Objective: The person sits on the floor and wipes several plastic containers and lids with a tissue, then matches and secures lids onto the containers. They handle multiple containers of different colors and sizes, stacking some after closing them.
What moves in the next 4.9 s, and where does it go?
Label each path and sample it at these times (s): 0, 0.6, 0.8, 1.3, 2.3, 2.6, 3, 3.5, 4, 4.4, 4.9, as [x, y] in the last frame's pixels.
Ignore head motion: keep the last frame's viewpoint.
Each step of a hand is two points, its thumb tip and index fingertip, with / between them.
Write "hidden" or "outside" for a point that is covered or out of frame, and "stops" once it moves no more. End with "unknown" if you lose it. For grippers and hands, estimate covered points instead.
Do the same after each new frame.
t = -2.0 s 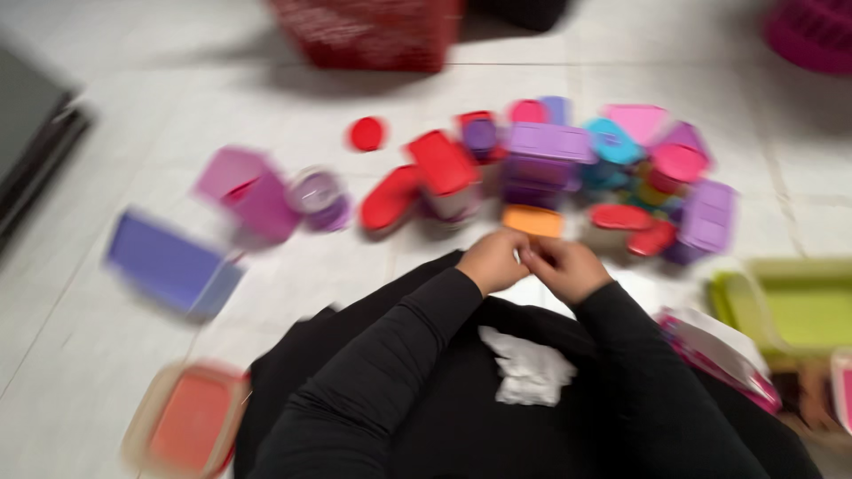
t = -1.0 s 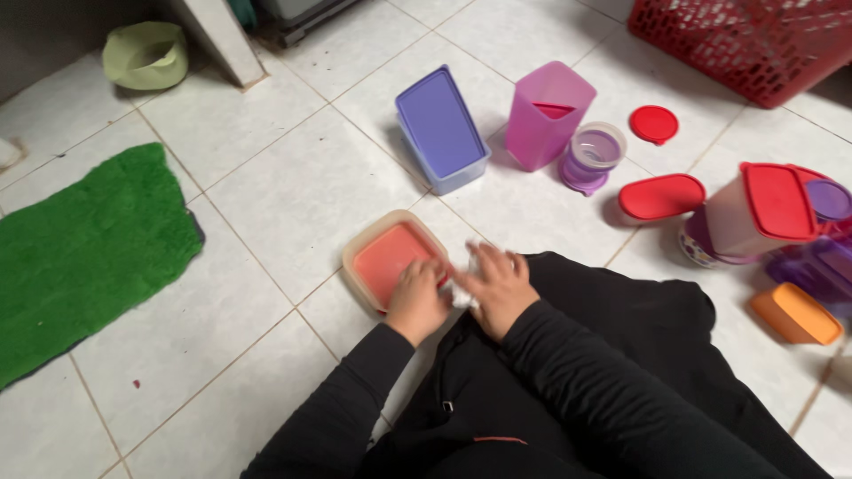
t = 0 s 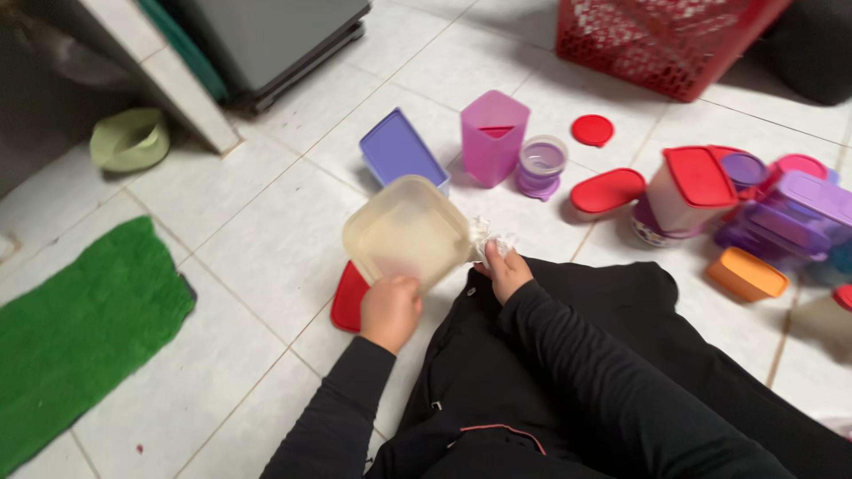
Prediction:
white tissue: [487, 239] [817, 285] outside [749, 352] [728, 358] [830, 377] [749, 395] [738, 371] [818, 365] outside [758, 347]
square translucent container: [407, 237] [660, 277] [745, 318] [745, 320] [770, 320] [822, 361] [761, 335] [779, 396] [807, 341] [789, 353] [740, 336]
left hand: [416, 299]/[413, 297] [628, 268]/[596, 214] [720, 300]/[695, 247] [710, 298]/[712, 256] [730, 321]/[736, 270] [768, 395]/[767, 328] [703, 293]/[744, 303] [736, 350]/[730, 319] [762, 387]/[746, 300] [678, 279]/[711, 300] [699, 311]/[717, 318]
right hand: [488, 245]/[479, 242] [782, 300]/[794, 278] [802, 324]/outside [716, 380]/[692, 359] [727, 338]/[694, 322] [833, 362]/[831, 339] [721, 404]/[707, 380] [706, 372]/[732, 344] [837, 362]/[785, 327] outside [727, 399]/[727, 356]

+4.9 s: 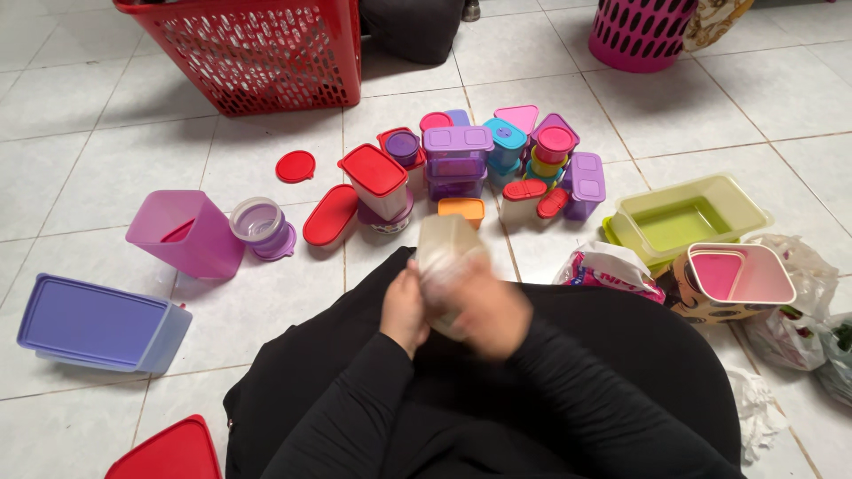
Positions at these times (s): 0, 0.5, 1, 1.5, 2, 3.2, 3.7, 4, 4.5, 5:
white tissue: [446, 277] [501, 226] [457, 215] [483, 228] [524, 235] [459, 389] stops
square translucent container: [450, 266] [460, 275] [451, 287] [402, 230] [445, 253] [438, 267] [434, 305] [372, 305] [400, 305] [401, 317]
left hand: [416, 270]/[432, 264] [424, 268]/[435, 288] [404, 261]/[424, 258] [353, 263]/[370, 245] [376, 251]/[431, 257] [411, 285]/[379, 248] [287, 287]/[274, 286] [252, 403]/[241, 398] outside outside
right hand: [467, 320]/[444, 293] [488, 240]/[465, 239] [452, 241]/[448, 226] [442, 275]/[466, 222] [509, 277]/[504, 204] [488, 308]/[489, 333] [467, 301]/[461, 266] [363, 317]/[353, 296] [388, 300]/[406, 273] outside

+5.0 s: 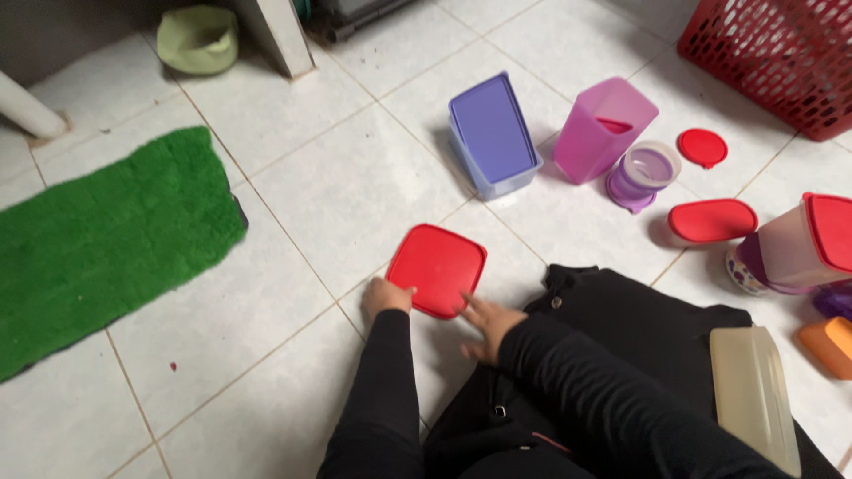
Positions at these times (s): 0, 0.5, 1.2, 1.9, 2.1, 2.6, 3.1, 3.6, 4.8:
square translucent container: [752, 397] [752, 397] [752, 397] [742, 446] [764, 432] [833, 451] outside outside outside
square red lid: [435, 270] [459, 243] [798, 338] [735, 362] [782, 369] [836, 419] outside outside outside
left hand: [414, 288]/[383, 286] [433, 248]/[415, 233] [786, 338]/[725, 260] [792, 352]/[753, 331] [800, 299]/[813, 316] outside outside outside outside
right hand: [459, 349]/[455, 301] [487, 270]/[489, 253] outside [771, 404]/[757, 400] outside/[847, 421] outside outside outside outside

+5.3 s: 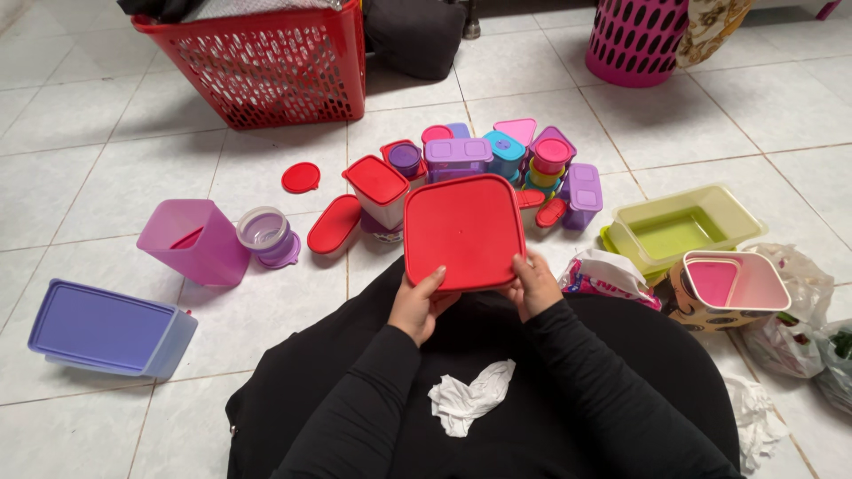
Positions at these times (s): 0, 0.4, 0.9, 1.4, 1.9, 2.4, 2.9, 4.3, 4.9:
square translucent container: [463, 253] [454, 256] [470, 255] [476, 263] [463, 290] [464, 291] [471, 284] [658, 157] [625, 180]
square red lid: [463, 233] [458, 279] [473, 282] [476, 294] [464, 321] [465, 326] [472, 313] [661, 140] [629, 165]
left hand: [441, 270]/[433, 253] [420, 266]/[420, 257] [440, 282]/[430, 261] [430, 281]/[425, 253] [461, 306]/[439, 264] [477, 308]/[449, 273] [462, 314]/[448, 267] [501, 268]/[507, 269] [593, 219]/[598, 217]
right hand: [516, 257]/[511, 246] [508, 271]/[508, 244] [540, 260]/[522, 238] [530, 277]/[528, 235] [473, 315]/[487, 274] [475, 307]/[482, 269] [495, 302]/[498, 259] [649, 152]/[646, 157] [621, 166]/[656, 183]

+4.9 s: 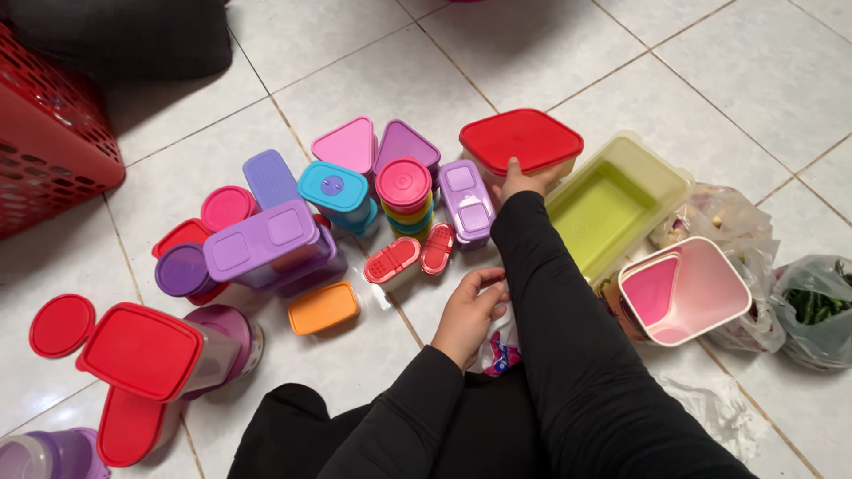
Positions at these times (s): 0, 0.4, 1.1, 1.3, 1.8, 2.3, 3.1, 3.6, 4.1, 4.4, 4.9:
white tissue: outside outside outside outside outside outside outside [460, 478] [420, 203] [429, 235] [441, 277]
square translucent container: [522, 162] [541, 182] stops
square red lid: [520, 140] [534, 152] stops
long translucent yellowish container: [616, 204] [616, 204] [665, 134] [507, 209] [293, 334] [290, 337] outside outside outside outside outside
lime green rectangular lid: [599, 220] [599, 220] [599, 220] [599, 220] [599, 220] [618, 212] outside outside stops
left hand: [499, 286]/[505, 272] [487, 309]/[495, 300] [405, 390]/[407, 363] [393, 442]/[332, 350] [333, 457]/[276, 389] outside/[248, 404] outside outside outside outside outside
right hand: [512, 160]/[560, 165] [516, 183]/[557, 163] [554, 233]/[553, 216] [463, 397]/[443, 396] [541, 246]/[539, 214] [540, 239]/[561, 224] outside outside [329, 452]/[276, 411] outside outside/[276, 447]

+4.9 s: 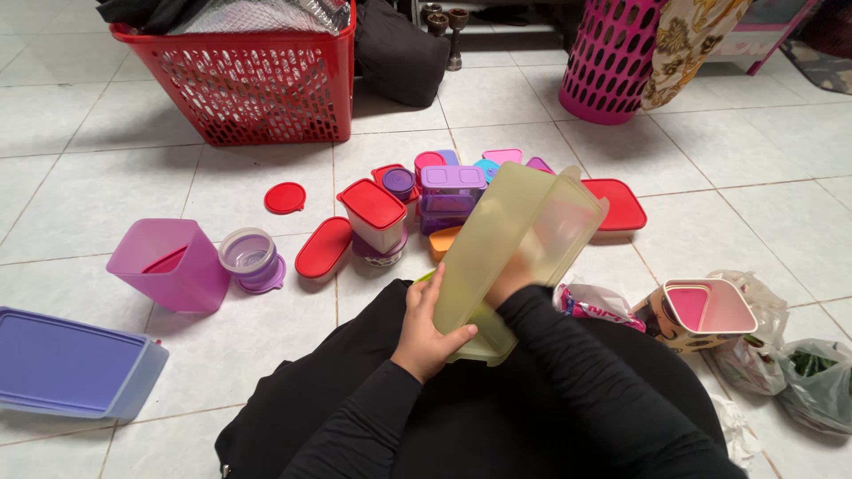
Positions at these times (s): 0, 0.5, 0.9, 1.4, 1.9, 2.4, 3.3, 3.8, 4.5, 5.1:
white tissue: [528, 250] [562, 212] hidden hidden hidden [433, 352] [440, 357] [445, 359] [446, 377] hidden
long translucent yellowish container: [516, 255] [502, 259] [493, 245] [515, 239] [507, 247] [491, 285] [457, 252] [502, 284] [509, 319] [506, 325]
left hand: [472, 332]/[438, 265] [466, 329]/[430, 263] [458, 322]/[411, 260] [476, 333]/[425, 262] [455, 326]/[422, 264] [451, 332]/[406, 256] [467, 321]/[410, 277] [466, 346]/[426, 277] [466, 363]/[459, 309] [467, 361]/[463, 308]
right hand: [465, 251]/[468, 228] [519, 241]/[515, 216] [453, 318]/[442, 304] [444, 323]/[433, 300] [447, 329]/[437, 303] [445, 356]/[446, 353] [450, 350]/[450, 335] [463, 357]/[451, 343] [447, 366]/[443, 334] [456, 364]/[453, 355]

